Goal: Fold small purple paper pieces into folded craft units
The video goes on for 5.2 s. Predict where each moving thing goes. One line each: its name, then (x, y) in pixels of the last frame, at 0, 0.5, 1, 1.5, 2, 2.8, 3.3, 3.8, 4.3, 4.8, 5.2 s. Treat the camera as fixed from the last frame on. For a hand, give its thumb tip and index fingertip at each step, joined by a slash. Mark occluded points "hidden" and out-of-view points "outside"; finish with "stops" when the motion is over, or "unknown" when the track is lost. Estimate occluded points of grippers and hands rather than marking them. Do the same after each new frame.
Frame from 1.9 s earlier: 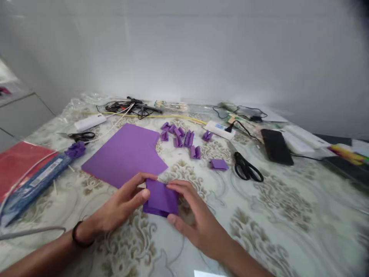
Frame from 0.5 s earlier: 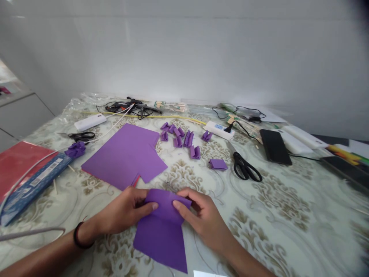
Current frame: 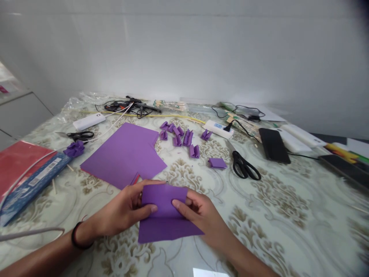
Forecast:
small purple paper square: (165, 215) (167, 206) (166, 220) (163, 224) (161, 227) (160, 232) (160, 233) (161, 229) (163, 229) (163, 230) (162, 232)
left hand: (160, 207)/(167, 189) (153, 199)/(169, 200) (153, 200)/(160, 204) (155, 201)/(163, 193) (157, 203)/(164, 197) (155, 207)/(164, 193) (155, 205)/(164, 195) (158, 202)/(163, 194) (161, 203)/(163, 192) (161, 205)/(164, 195) (157, 207)/(167, 208)
right hand: (171, 200)/(176, 208) (176, 205)/(172, 202) (178, 205)/(169, 208) (170, 205)/(162, 196) (171, 207)/(162, 197) (172, 209)/(171, 209) (171, 208)/(166, 203) (169, 207)/(163, 197) (170, 206)/(164, 198) stops

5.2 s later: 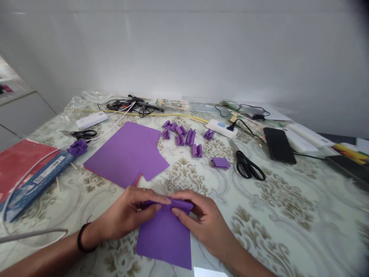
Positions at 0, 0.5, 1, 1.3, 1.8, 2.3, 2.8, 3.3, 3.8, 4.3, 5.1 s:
small purple paper square: (165, 231) (166, 230) (164, 232) (163, 231) (160, 234) (159, 238) (158, 235) (156, 225) (157, 233) (160, 231) (162, 230)
left hand: (160, 205)/(170, 206) (160, 205)/(171, 209) (162, 209)/(169, 184) (164, 211)/(168, 191) (163, 215)/(168, 194) (163, 220)/(171, 196) (162, 213)/(169, 193) (158, 205)/(163, 187) (161, 213)/(166, 190) (162, 218)/(168, 194) (165, 203)/(153, 215)
right hand: (173, 208)/(167, 199) (173, 208)/(167, 198) (172, 210)/(166, 198) (172, 212)/(165, 199) (168, 212)/(162, 206) (168, 210)/(171, 221) (168, 206)/(167, 215) (173, 200)/(171, 207) (169, 206)/(169, 213) (168, 207)/(175, 221) (169, 205)/(185, 223)

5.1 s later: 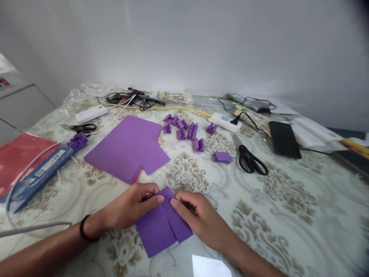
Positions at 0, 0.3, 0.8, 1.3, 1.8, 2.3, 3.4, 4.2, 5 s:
small purple paper square: (163, 222) (163, 224) (161, 214) (172, 216) (171, 213) (171, 218) (169, 223) (168, 230) (165, 219)
left hand: (165, 197)/(153, 208) (166, 201)/(154, 209) (162, 188)/(151, 202) (163, 191)/(160, 188) (160, 187)/(161, 186) (163, 194)/(163, 190) (164, 203)/(168, 206) (164, 209)/(180, 210) (159, 201)/(170, 199)
right hand: (170, 199)/(186, 216) (169, 199)/(185, 217) (169, 201)/(183, 213) (175, 191)/(175, 187) (175, 192)/(173, 187) (174, 194)/(171, 188) (173, 199)/(168, 191) (174, 198)/(176, 207) (178, 187)/(179, 190)

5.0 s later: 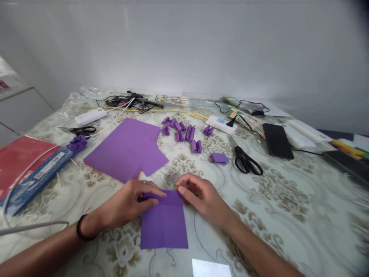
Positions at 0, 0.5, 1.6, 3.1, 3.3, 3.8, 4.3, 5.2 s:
small purple paper square: (164, 219) (166, 229) (170, 221) (161, 220) (163, 222) (164, 234) (174, 228) (169, 241)
left hand: (159, 201)/(169, 199) (165, 201)/(166, 206) (157, 185)/(158, 186) (161, 194)/(160, 202) (164, 200)/(165, 205) (164, 213)/(165, 215) (161, 207)/(155, 207) (167, 210)/(167, 217)
right hand: (176, 188)/(178, 191) (168, 203)/(172, 210) (172, 197)/(178, 206) (176, 197)/(176, 200) (174, 203)/(174, 208) (170, 212)/(171, 218) (179, 204)/(181, 211) (172, 211)/(174, 216)

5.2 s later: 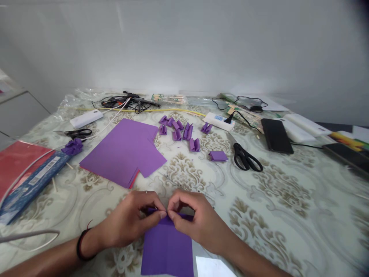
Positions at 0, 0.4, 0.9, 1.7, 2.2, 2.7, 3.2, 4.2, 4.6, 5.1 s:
small purple paper square: (167, 245) (155, 236) (158, 229) (163, 239) (167, 222) (158, 219) (152, 191) (183, 179) (175, 191) (171, 199)
left hand: (165, 212)/(165, 219) (157, 205)/(150, 215) (158, 204)/(153, 213) (160, 213)/(161, 218) (156, 199)/(159, 190) (157, 197)/(164, 201) (143, 173)/(145, 168) (159, 214)/(166, 176) (153, 189)/(151, 165) (160, 201)/(160, 201)
right hand: (170, 213)/(172, 219) (178, 210)/(179, 214) (176, 201)/(175, 202) (171, 214)/(172, 219) (176, 201)/(178, 208) (176, 199)/(176, 204) (181, 184)/(174, 180) (173, 195)/(169, 203) (173, 198)/(176, 206) (171, 198)/(169, 202)

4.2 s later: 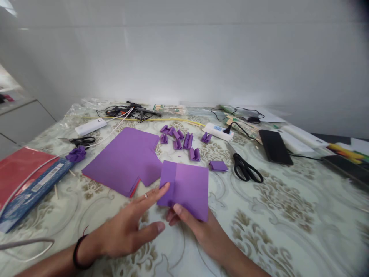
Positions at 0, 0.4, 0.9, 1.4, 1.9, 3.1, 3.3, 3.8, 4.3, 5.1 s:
small purple paper square: (184, 189) (176, 201) (172, 209) (170, 210) (170, 211) (169, 214) (168, 213) (166, 214) (165, 211) (166, 211)
left hand: (160, 225)/(168, 185) (155, 198)/(153, 174) (162, 211)/(162, 211) unknown
right hand: (174, 204)/(170, 213) (174, 208)/(177, 217) (172, 208)/(170, 212) (173, 206)/(170, 207) (176, 200)/(174, 208) (174, 208)/(173, 200) (172, 207)/(173, 199) (170, 211)/(168, 196) (169, 213)/(164, 194) (169, 212)/(165, 194)

